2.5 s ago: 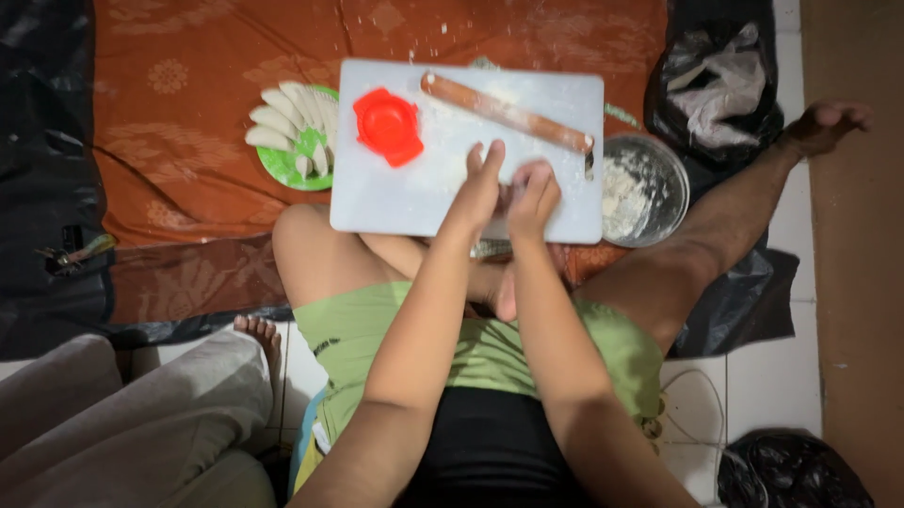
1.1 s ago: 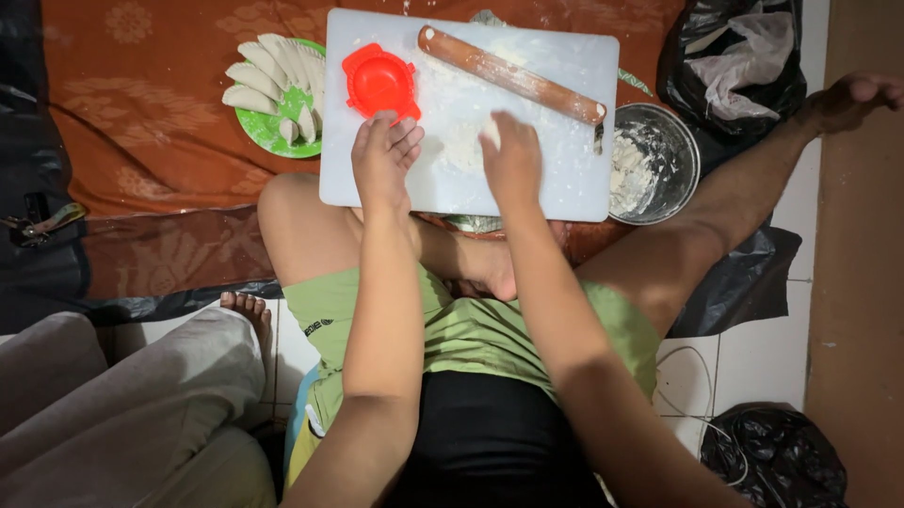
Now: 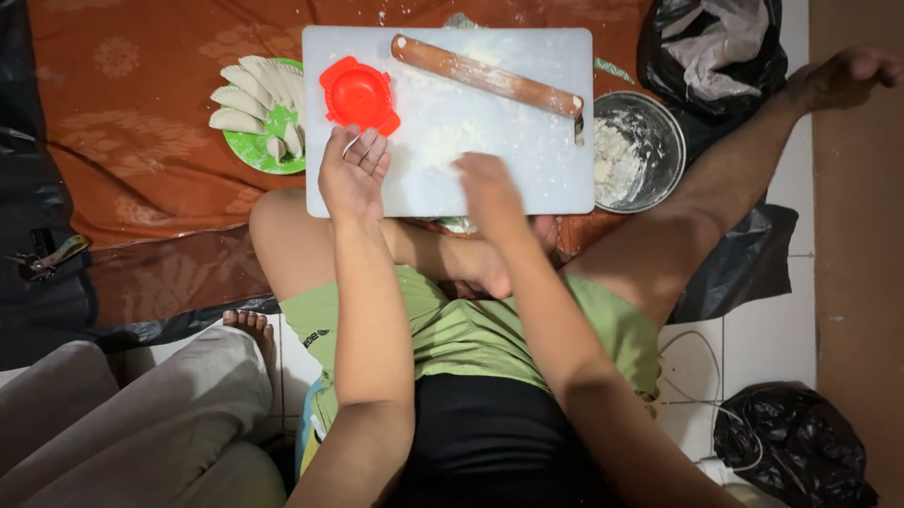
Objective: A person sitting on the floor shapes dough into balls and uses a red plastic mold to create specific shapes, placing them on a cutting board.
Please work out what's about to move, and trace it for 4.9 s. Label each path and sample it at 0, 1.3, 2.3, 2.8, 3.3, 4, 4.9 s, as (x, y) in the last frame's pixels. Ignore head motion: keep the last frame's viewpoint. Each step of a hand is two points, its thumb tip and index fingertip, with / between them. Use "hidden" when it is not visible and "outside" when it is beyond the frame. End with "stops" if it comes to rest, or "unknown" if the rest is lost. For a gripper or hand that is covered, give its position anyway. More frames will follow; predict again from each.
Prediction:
white dough ball: hidden hidden hidden (475, 134) (520, 158) hidden hidden
left hand: (335, 128)/(353, 130) (406, 119)/(429, 158) (436, 49)/(456, 81) (450, 97)/(464, 107) (498, 114)/(500, 104) (424, 95)/(441, 121) (420, 111)/(427, 119)
right hand: (465, 176)/(454, 167) (483, 128)/(449, 127) (477, 51)/(478, 40) (487, 138)/(465, 126) (552, 111)/(539, 125) (503, 128)/(454, 114) (551, 123)/(498, 78)

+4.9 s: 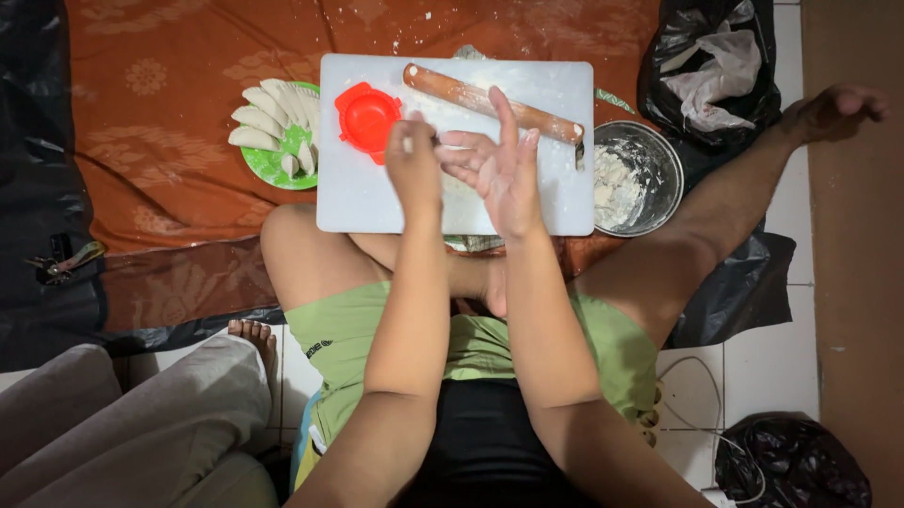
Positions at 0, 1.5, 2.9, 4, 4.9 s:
white dough ball: hidden (466, 136) (489, 148) (541, 164) (441, 167)
left hand: (423, 121)/(430, 129) (478, 133)/(467, 118) (473, 128)/(486, 118) (476, 127)/(469, 123) (391, 119)/(444, 133)
right hand: (543, 132)/(496, 93) (525, 124)/(492, 115) (522, 133)/(499, 113) (528, 132)/(516, 174) (469, 139)/(449, 116)

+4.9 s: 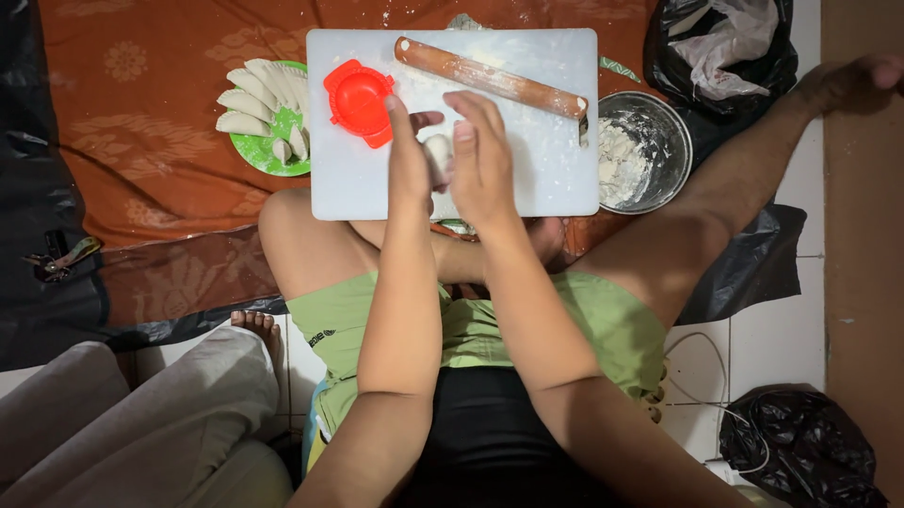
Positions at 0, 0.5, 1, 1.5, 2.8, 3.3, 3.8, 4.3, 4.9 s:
white dough ball: (438, 155) (495, 161) hidden hidden (475, 158) (480, 132) (412, 158) (493, 175) (405, 149)
left hand: (385, 105)/(441, 120) (435, 98)/(448, 115) (397, 101)/(414, 129) (460, 109)/(447, 117) (466, 112)/(453, 114) (478, 127)/(474, 102) (381, 109)/(417, 141) (450, 115)/(445, 119) (377, 120)/(390, 120)
right hand: (466, 126)/(445, 101) (489, 126)/(486, 170) (467, 133)/(443, 113) (479, 130)/(478, 154) (497, 131)/(471, 154) (517, 112)/(486, 109) (493, 124)/(453, 124) (516, 118)/(493, 168) (467, 124)/(448, 123)

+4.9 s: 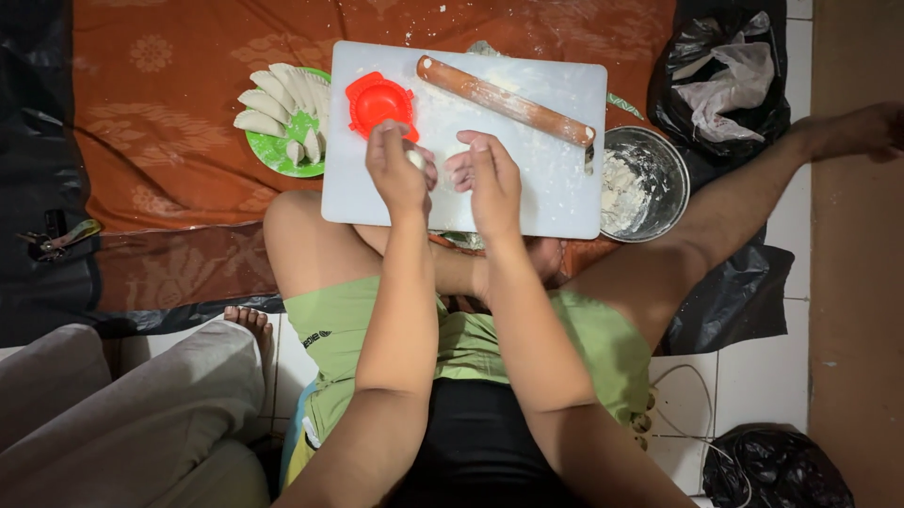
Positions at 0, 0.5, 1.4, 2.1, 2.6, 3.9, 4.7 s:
white dough ball: (415, 159) hidden hidden (506, 179) hidden hidden hidden
left hand: (391, 129)/(403, 130) (478, 117)/(457, 115) (421, 113)/(441, 158) (488, 130)/(477, 139) (403, 125)/(421, 145) (410, 127)/(426, 140) (445, 111)/(477, 118)
right hand: (480, 140)/(460, 137) (510, 134)/(495, 123) (507, 134)/(473, 125) (516, 139)/(513, 157) (488, 134)/(457, 123) (494, 154)/(427, 161) (496, 139)/(490, 153)

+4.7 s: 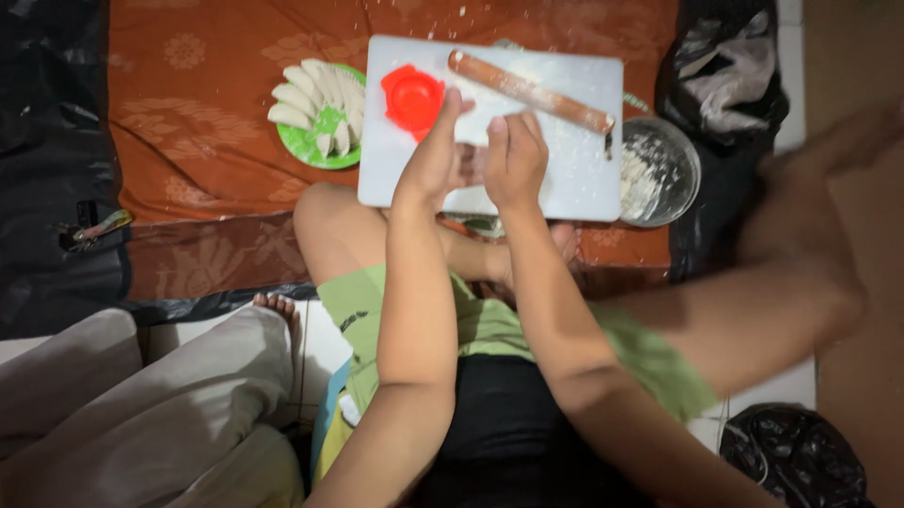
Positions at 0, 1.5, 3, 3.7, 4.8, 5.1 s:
white dough ball: hidden hidden (490, 154) (504, 163) (561, 159) (527, 160)
left hand: (447, 95)/(477, 106) (427, 108)/(450, 105) (485, 118)/(478, 126) (499, 132)/(496, 129) (521, 125)/(499, 122) (508, 131)/(498, 118)
right hand: (497, 122)/(492, 137) (480, 129)/(473, 124) (509, 144)/(491, 150) (535, 128)/(523, 124) (550, 131)/(559, 147) (539, 134)/(519, 115)

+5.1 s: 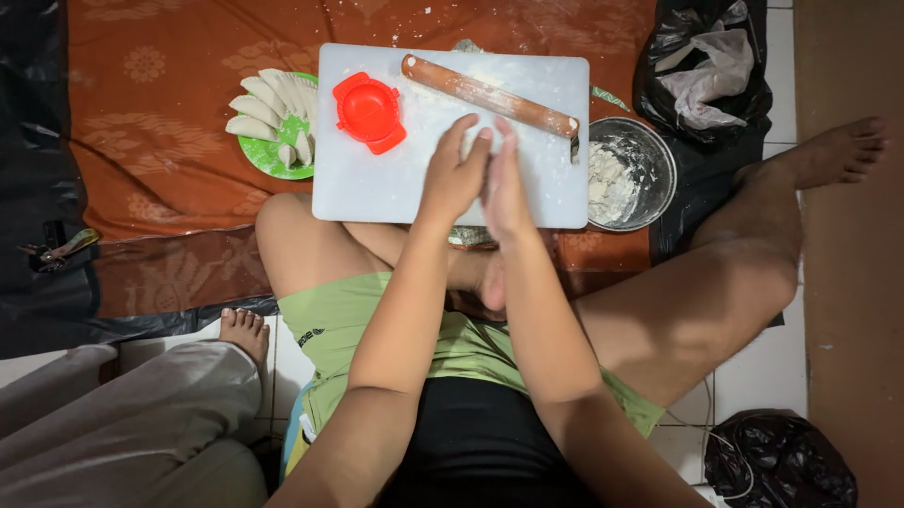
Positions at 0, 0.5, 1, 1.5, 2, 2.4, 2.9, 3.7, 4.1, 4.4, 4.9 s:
white dough ball: (507, 163) (445, 165) (533, 168) (446, 148) (452, 172) (512, 178) (410, 148) (464, 162) (454, 181) (490, 175) (521, 158)
left hand: (485, 134)/(477, 119) (426, 118)/(449, 133) (482, 127)/(479, 127) (435, 118)/(450, 135) (426, 126)/(453, 141) (485, 155)/(486, 154) (419, 134)/(425, 127) (427, 114)/(432, 125) (405, 122)/(393, 134) (397, 124)/(390, 130) (374, 126)/(382, 131)
right hand: (518, 137)/(500, 116) (483, 166)/(468, 138) (513, 145)/(531, 156) (494, 145)/(486, 106) (487, 150)/(468, 124) (514, 139)/(510, 160) (498, 135)/(460, 115) (454, 174)/(455, 139) (443, 191)/(448, 171) (479, 186)/(487, 164) (503, 158)/(523, 141)

